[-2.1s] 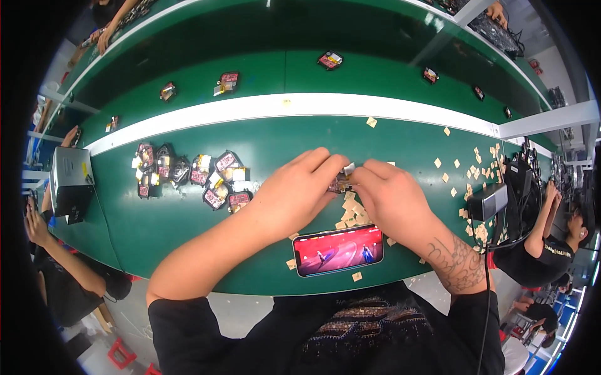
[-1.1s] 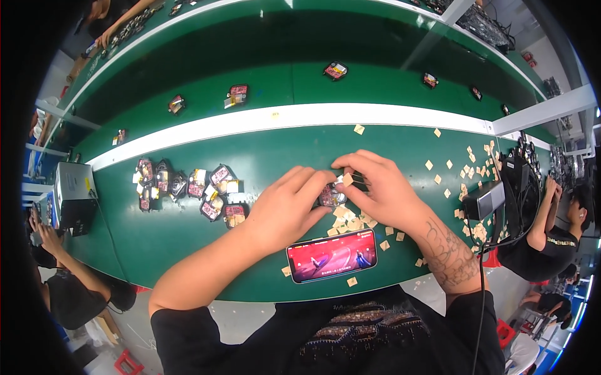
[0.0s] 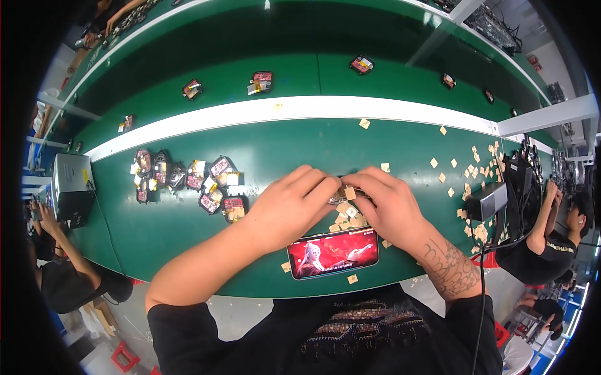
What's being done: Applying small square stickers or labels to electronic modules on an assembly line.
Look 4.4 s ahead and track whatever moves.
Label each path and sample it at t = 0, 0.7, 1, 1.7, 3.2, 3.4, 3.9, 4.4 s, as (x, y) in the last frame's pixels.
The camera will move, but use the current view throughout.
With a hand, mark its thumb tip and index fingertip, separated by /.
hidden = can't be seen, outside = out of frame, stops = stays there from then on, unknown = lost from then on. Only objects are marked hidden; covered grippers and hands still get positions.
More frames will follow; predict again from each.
black and pink electronic module: (339, 191) (338, 197) (336, 195) (362, 62) (389, 63) stops
black and pink electronic module: (261, 82) (261, 82) (261, 82) hidden (346, 173) (339, 172) (329, 174) (341, 180)
small tan square sticker: (350, 193) (337, 196) (375, 171) hidden hidden hidden hidden hidden
left hand: (327, 210)/(336, 186) (326, 210)/(334, 185) (328, 210)/(334, 195) (347, 67)/(345, 62) (324, 194)/(334, 157) (325, 188)/(335, 157) (326, 189)/(337, 158) (332, 192)/(343, 160)
right hand: (352, 196)/(345, 180) (349, 195)/(342, 188) (363, 179)/(362, 169) (397, 155)/(394, 155) (369, 182)/(357, 171) (362, 185)/(348, 176) (364, 181)/(363, 173) (355, 189)/(350, 176)

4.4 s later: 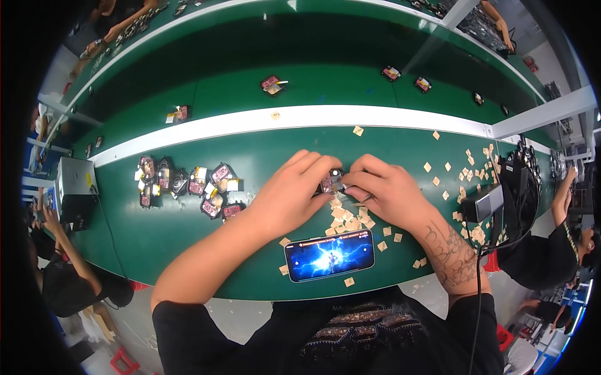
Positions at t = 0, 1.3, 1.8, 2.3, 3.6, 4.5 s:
black and pink electronic module: (332, 182) (333, 185) (332, 194) (330, 196) (323, 76) (355, 72)
black and pink electronic module: (273, 85) (273, 85) (273, 85) (273, 85) (273, 85) (357, 177)
left hand: (329, 197)/(338, 167) (327, 209)/(330, 194) (330, 207)/(334, 188) (331, 207)/(332, 187) (308, 79)/(307, 69) (328, 198)/(334, 169)
right hand: (350, 194)/(345, 182) (349, 198)/(341, 182) (347, 195)/(341, 182) (348, 195)/(343, 183) (382, 164)/(386, 148) (360, 192)/(350, 183)

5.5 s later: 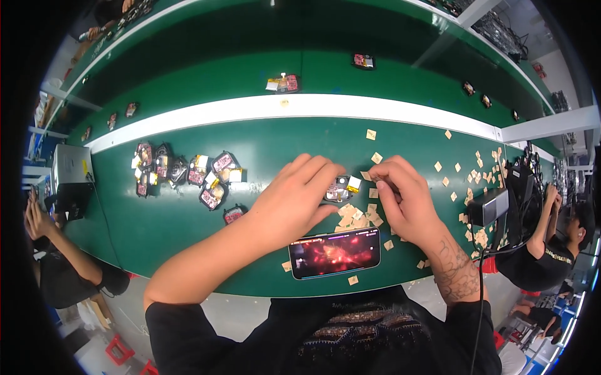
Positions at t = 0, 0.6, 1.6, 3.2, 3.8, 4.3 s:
black and pink electronic module: (339, 188) (345, 194) (344, 195) (352, 198) (376, 125) (359, 58)
left hand: (333, 210)/(340, 177) (331, 210)/(340, 192) (331, 209)/(336, 191) (336, 207)/(345, 184) (350, 128)/(352, 115) (357, 93)/(372, 65)
right hand: (378, 182)/(373, 177) (350, 192)/(349, 178) (355, 200)/(350, 187) (356, 188)/(355, 168) (386, 155)/(392, 134) (390, 148)/(390, 151)

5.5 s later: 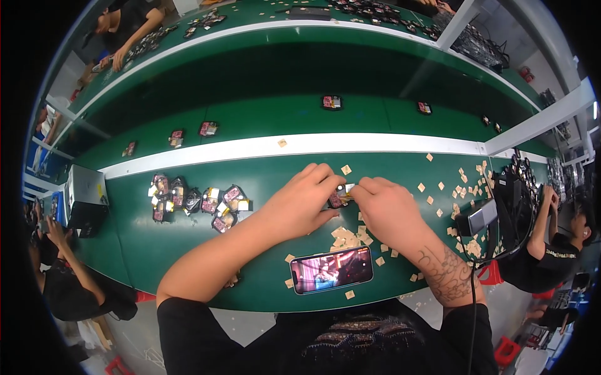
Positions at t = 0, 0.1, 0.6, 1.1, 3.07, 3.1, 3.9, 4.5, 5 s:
black and pink electronic module: (340, 195) (340, 195) (348, 203) (349, 224) (347, 220) (348, 220) (347, 222) (358, 207) (392, 152)
small tan square sticker: hidden hidden hidden (358, 214) (356, 219) (357, 218) (364, 214) (390, 204) (425, 164)
left hand: (330, 211)/(344, 182) (331, 211)/(345, 182) (331, 220)/(342, 197) (339, 237)/(345, 219) (336, 236)/(343, 223) (337, 236)/(344, 222) (335, 235)/(342, 216) (349, 210)/(352, 197) (385, 155)/(383, 144)
right hand: (359, 201)/(356, 196) (360, 203)/(357, 197) (347, 209)/(349, 193) (363, 222)/(355, 212) (354, 226)/(352, 214) (354, 227)/(352, 213) (356, 217)/(353, 207) (362, 205)/(362, 199) (392, 171)/(398, 156)

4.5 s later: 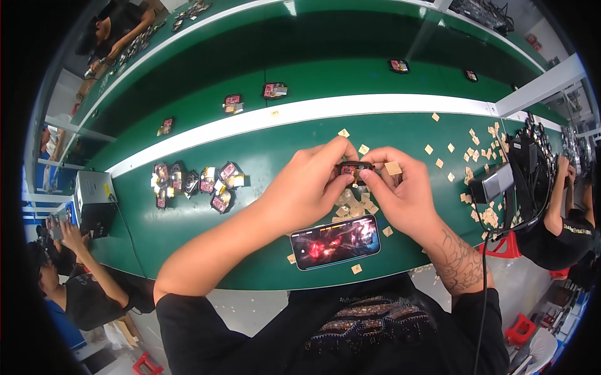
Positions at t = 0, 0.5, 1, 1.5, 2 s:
black and pink electronic module: (354, 172) (391, 112) (383, 69) stops
black and pink electronic module: (275, 91) (275, 91) (301, 93) (328, 96) (336, 173)
small tan square sticker: (393, 168) (428, 123) (403, 125) (387, 136) (387, 136)
left hand: (348, 178)/(349, 163) (385, 116)/(381, 105) (318, 96)/(328, 70) (321, 112)/(332, 84) (337, 195)/(345, 154)
right hand: (362, 172)/(362, 165) (393, 134)/(398, 116) (406, 128)/(404, 126) (402, 132)/(394, 128) (370, 186)/(363, 179)

